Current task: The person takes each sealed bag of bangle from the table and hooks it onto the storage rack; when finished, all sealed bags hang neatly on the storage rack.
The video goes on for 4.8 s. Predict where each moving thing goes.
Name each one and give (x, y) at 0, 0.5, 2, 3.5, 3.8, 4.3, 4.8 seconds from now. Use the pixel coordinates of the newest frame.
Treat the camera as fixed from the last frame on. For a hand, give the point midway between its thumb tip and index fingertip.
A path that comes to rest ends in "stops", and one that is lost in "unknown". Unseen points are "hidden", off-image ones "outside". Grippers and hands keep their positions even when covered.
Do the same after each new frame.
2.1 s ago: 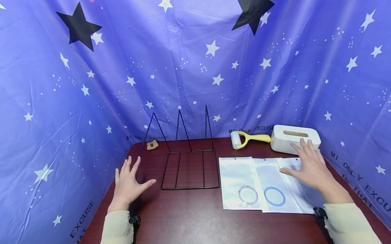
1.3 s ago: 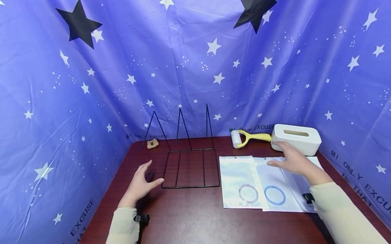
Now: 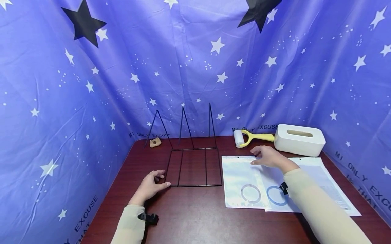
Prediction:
sealed bag with pale pink bangle: (243, 182) (242, 181) (246, 174) (258, 151) (260, 152) (256, 153) (250, 156)
right hand: (255, 158) (253, 159) (265, 154) (281, 139) (285, 134) (283, 134) (275, 137)

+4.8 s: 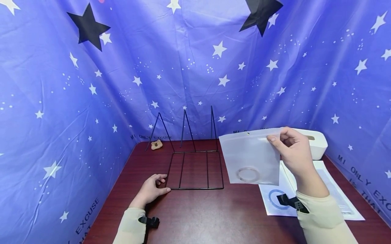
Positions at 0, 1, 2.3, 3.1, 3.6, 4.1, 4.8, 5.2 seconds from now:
sealed bag with pale pink bangle: (252, 159) (228, 160) (207, 166) (196, 169) (182, 167) (173, 169) (161, 169) (156, 169)
left hand: (171, 184) (170, 183) (189, 184) (188, 188) (176, 184) (165, 184) (152, 183) (145, 183)
right hand: (277, 140) (244, 138) (223, 146) (211, 152) (205, 157) (196, 161) (183, 162) (177, 161)

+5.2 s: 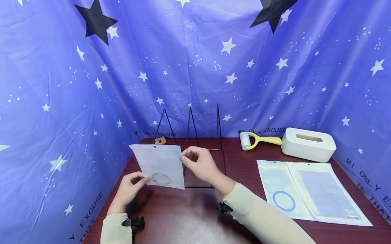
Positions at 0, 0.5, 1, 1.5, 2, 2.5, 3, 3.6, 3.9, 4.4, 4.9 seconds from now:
sealed bag with pale pink bangle: (160, 166) (157, 166) (156, 160) (159, 153) (163, 146) (164, 141) (165, 138) stops
left hand: (149, 180) (145, 181) (144, 173) (147, 166) (152, 159) (153, 154) (154, 152) stops
right hand: (182, 159) (177, 159) (178, 154) (180, 146) (181, 137) (182, 132) (183, 128) (184, 128) (184, 130) (186, 132) (194, 138)

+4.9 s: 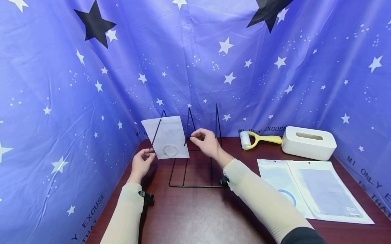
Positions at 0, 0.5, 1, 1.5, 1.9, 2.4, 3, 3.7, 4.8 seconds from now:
left hand: (156, 153) (156, 155) (160, 161) (167, 169) (169, 173) (170, 178) (171, 181) stops
right hand: (193, 138) (209, 145) (232, 143) (250, 142) (268, 136) (282, 132) (288, 135) (291, 142) (285, 156)

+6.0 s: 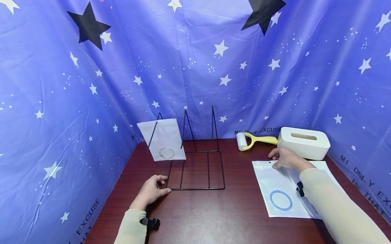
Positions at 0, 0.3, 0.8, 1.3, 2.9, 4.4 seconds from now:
sealed bag with blue bangle: (279, 188) (275, 187) (272, 186) (267, 184) (272, 184) (270, 166)
right hand: (275, 164) (272, 165) (262, 161) (267, 157) (279, 156) (286, 147)

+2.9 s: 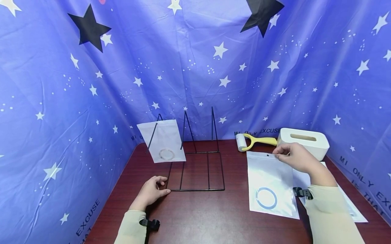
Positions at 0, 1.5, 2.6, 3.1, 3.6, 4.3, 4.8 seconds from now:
sealed bag with blue bangle: (271, 184) (270, 167) (256, 161) (245, 165) (230, 164) (218, 164) (211, 167)
left hand: (171, 187) (170, 186) (171, 186) (171, 186) (171, 186) (172, 182) (187, 185)
right hand: (278, 156) (285, 148) (272, 139) (259, 140) (242, 141) (229, 141) (220, 144)

